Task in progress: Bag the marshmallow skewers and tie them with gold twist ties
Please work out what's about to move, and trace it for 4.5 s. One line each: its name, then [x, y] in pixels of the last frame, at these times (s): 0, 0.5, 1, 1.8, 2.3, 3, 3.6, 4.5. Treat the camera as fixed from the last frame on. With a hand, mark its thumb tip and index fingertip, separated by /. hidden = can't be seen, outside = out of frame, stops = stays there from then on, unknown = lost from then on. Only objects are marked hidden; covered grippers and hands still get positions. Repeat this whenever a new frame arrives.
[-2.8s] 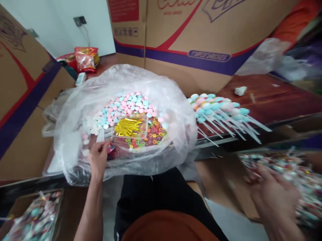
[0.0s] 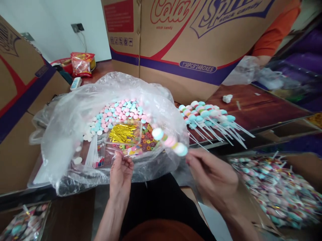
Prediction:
marshmallow skewer: [170, 142] [153, 168] [140, 167] [117, 156] [85, 165] [94, 154] [120, 150] [130, 152]
small clear printed candy bag: [126, 153] [124, 160] [130, 163] [117, 156] [85, 165] [94, 154] [120, 150] [130, 152]
gold twist tie: hidden hidden hidden hidden hidden hidden [114, 164] [128, 167]
left hand: [118, 150]/[122, 155] [118, 153]/[120, 159] [123, 157]/[126, 157] [128, 163]/[132, 161] [96, 172]/[103, 162] [97, 166]/[101, 170] [117, 165]/[117, 168] [127, 167]/[128, 167]
right hand: [190, 154]/[185, 154] [175, 172]/[170, 176] [157, 173]/[154, 178] [140, 177]/[143, 189] [108, 172]/[113, 185] [125, 127]/[124, 126] [120, 165]/[125, 169] [131, 165]/[127, 164]

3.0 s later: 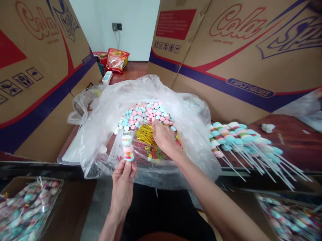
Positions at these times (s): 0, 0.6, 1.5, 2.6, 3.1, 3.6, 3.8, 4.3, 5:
marshmallow skewer: [128, 148] [156, 152] [165, 157] [207, 185] [244, 206] hidden hidden hidden hidden
small clear printed candy bag: [128, 148] [156, 152] [165, 157] [207, 185] [244, 206] hidden hidden hidden hidden
gold twist tie: hidden [147, 165] [160, 171] hidden hidden hidden hidden hidden hidden
left hand: [131, 161]/[131, 166] [152, 167]/[149, 169] [161, 172]/[158, 172] unknown
right hand: [156, 129]/[153, 128] [152, 167]/[157, 172] [162, 170]/[159, 168] [192, 185]/[186, 186] [251, 237]/[236, 238] unknown

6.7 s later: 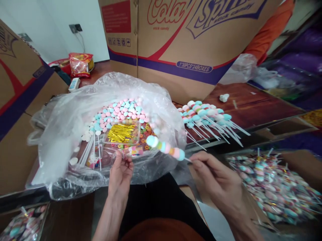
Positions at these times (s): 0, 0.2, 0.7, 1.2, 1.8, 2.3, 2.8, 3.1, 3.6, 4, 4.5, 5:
small clear printed candy bag: [128, 151] [126, 152] [127, 159] [131, 160] [128, 160] [113, 157] [92, 159] [83, 159] [99, 156] [95, 153] [101, 150] [107, 148]
marshmallow skewer: [166, 148] [160, 156] [154, 165] [142, 163] [128, 160] [113, 157] [92, 159] [83, 159] [99, 156] [95, 153] [101, 150] [107, 148]
gold twist tie: hidden hidden hidden hidden hidden hidden hidden hidden hidden hidden [120, 124] [108, 162]
left hand: [119, 152]/[122, 154] [120, 152]/[122, 155] [119, 152]/[119, 155] [123, 155]/[123, 157] [128, 157]/[130, 157] [125, 163]/[130, 162] [104, 171]/[109, 164] [91, 171]/[95, 171] [99, 168]/[105, 173] [99, 167]/[101, 168] [104, 163]/[104, 165] [110, 161]/[106, 164]
right hand: [197, 159]/[191, 161] [191, 165]/[185, 170] [184, 168]/[180, 174] [168, 169]/[164, 174] [147, 168]/[143, 173] [133, 174]/[135, 183] [107, 170]/[112, 185] [118, 142]/[118, 146] [118, 127]/[117, 130] [121, 127]/[119, 128] [123, 125]/[120, 127] [112, 160]/[113, 160]

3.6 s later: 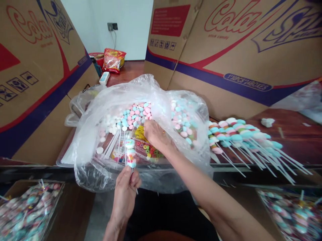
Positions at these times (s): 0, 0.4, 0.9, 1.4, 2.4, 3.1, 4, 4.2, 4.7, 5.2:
small clear printed candy bag: [130, 152] [128, 148] [134, 146] [141, 146] [157, 149] [164, 158] [175, 207] [163, 164] hidden hidden
marshmallow skewer: [130, 152] [128, 148] [134, 146] [141, 146] [157, 149] [164, 158] [175, 207] [163, 164] hidden hidden
gold twist tie: hidden hidden [151, 124] [142, 161] [153, 165] [160, 174] [172, 177] [171, 183] hidden hidden
left hand: [132, 165]/[134, 170] [132, 163]/[130, 164] [137, 161]/[134, 163] [144, 161]/[137, 162] [157, 164]/[151, 169] [162, 173]/[158, 171] [156, 171]/[167, 188] [173, 186]/[174, 189] [136, 154]/[139, 153] [121, 150]/[125, 145]
right hand: [147, 126]/[144, 129] [151, 127]/[148, 127] [154, 126]/[150, 127] [148, 161]/[148, 160] [159, 166]/[159, 171] [163, 171]/[161, 172] [176, 178]/[174, 187] [182, 185]/[176, 193] unknown

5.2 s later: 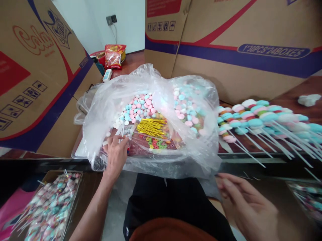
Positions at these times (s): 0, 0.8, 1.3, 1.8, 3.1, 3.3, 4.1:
small clear printed candy bag: hidden [138, 146] [149, 154] [150, 162] [176, 159] [165, 152] [150, 147]
marshmallow skewer: [226, 135] [226, 135] [226, 135] [226, 135] [226, 135] [226, 133] [185, 157]
left hand: [124, 143]/[127, 139] [143, 148]/[144, 150] [145, 154]/[150, 152] [138, 157]/[146, 157] [165, 151]/[158, 153] [156, 145]/[152, 149] [141, 143]/[143, 147]
right hand: [221, 179]/[218, 175] [147, 162]/[145, 156] [149, 160]/[151, 155] [157, 161]/[156, 162] [219, 153]/[213, 166] [240, 142]/[236, 142] [215, 171]/[205, 170]

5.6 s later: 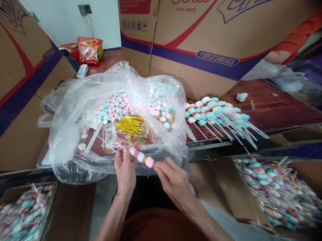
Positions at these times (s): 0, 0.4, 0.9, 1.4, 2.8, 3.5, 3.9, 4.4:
small clear printed candy bag: [126, 150] [124, 147] [126, 147] [125, 144] [122, 149] [126, 151] [119, 145] [119, 140]
marshmallow skewer: [140, 156] [138, 154] [134, 152] [132, 149] [129, 155] [128, 152] [122, 147] [121, 142]
left hand: [128, 147]/[128, 148] [128, 146]/[130, 149] [134, 148]/[135, 148] [136, 149]/[140, 151] [126, 145]/[128, 145] [133, 148]/[136, 149] [128, 146]/[133, 146] [130, 150]/[134, 150]
right hand: [160, 165]/[154, 169] [156, 163]/[151, 168] [151, 163]/[146, 167] [147, 162]/[142, 167] [139, 162]/[140, 168] [141, 165]/[134, 167] [142, 170]/[144, 180] [138, 166]/[139, 176]

